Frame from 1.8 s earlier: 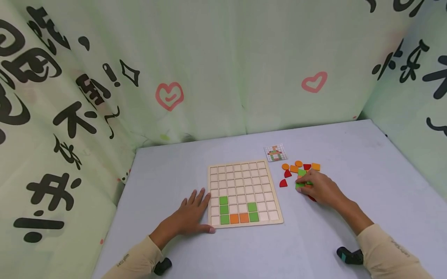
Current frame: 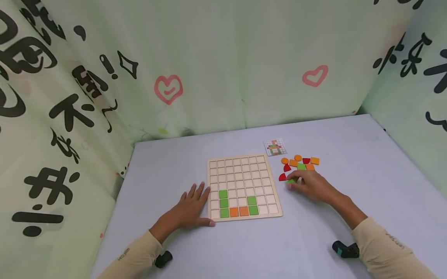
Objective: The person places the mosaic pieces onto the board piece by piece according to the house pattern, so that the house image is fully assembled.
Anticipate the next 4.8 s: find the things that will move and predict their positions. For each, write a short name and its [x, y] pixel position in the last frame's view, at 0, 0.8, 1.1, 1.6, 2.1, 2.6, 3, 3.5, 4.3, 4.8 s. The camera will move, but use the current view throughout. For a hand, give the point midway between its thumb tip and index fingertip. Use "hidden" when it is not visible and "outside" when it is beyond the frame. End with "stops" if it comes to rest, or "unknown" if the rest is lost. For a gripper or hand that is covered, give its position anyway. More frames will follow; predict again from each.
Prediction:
green square tile: [291, 182] [274, 186] [266, 186] [255, 190] [251, 190] stops
right hand: [291, 183] [278, 186] [271, 187] [261, 189] [256, 191] [254, 191] [254, 191] [254, 191] [261, 184] [287, 176]

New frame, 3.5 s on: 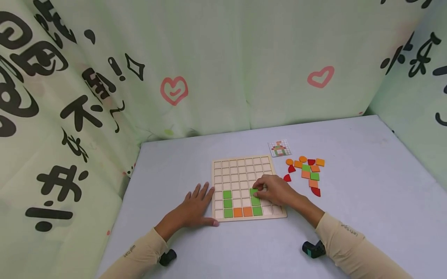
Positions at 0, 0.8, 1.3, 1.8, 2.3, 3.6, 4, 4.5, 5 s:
red quarter-circle tile: [287, 178] [287, 178] [287, 178] [287, 177] [287, 177] [281, 177] [270, 178] [247, 182] [231, 184]
right hand: [258, 191] [265, 185] [292, 177] [293, 176] [291, 177] [283, 180] [273, 179] [251, 183] [235, 185]

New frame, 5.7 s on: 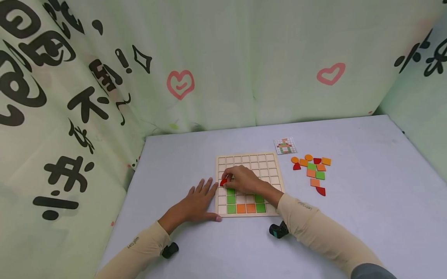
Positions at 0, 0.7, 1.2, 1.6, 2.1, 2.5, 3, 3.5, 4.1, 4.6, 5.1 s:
right hand: [230, 182] [229, 181] [230, 180] [244, 174] [285, 168] [309, 164] [328, 158] [328, 161] [328, 162] [328, 162] [320, 159]

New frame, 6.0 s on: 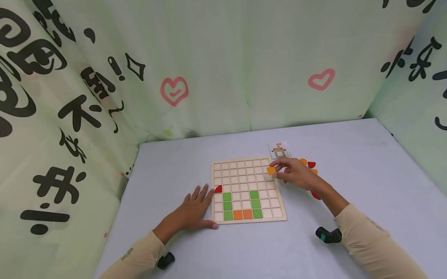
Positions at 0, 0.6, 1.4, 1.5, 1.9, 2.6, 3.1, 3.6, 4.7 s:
yellow-orange square tile: [271, 170] [248, 178] [230, 184] [229, 185] [227, 187] stops
right hand: [277, 170] [254, 177] [237, 184] [235, 184] [234, 186] [232, 186] [236, 182] [267, 167] [316, 167]

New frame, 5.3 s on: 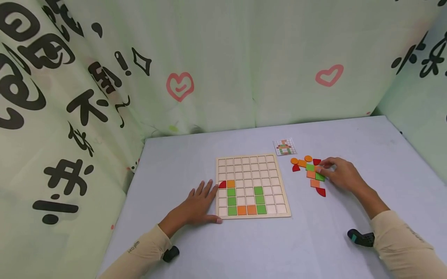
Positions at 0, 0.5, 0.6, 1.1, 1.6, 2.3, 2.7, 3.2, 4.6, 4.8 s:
orange square tile: [318, 168] [318, 170] [319, 169] [316, 168] [302, 163] [283, 169] [272, 172] [257, 177] [239, 183] [240, 183]
right hand: [322, 167] [322, 168] [321, 169] [319, 164] [306, 164] [290, 169] [278, 172] [263, 176] [246, 183] [246, 183]

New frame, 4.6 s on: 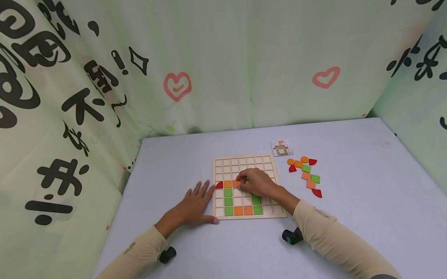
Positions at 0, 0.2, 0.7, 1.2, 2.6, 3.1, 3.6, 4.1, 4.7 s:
orange square tile: hidden hidden hidden hidden [306, 175] [305, 174] [303, 170] [297, 173] [282, 178]
right hand: [243, 184] [242, 184] [242, 183] [255, 181] [308, 174] [307, 172] [305, 169] [298, 174] [287, 177]

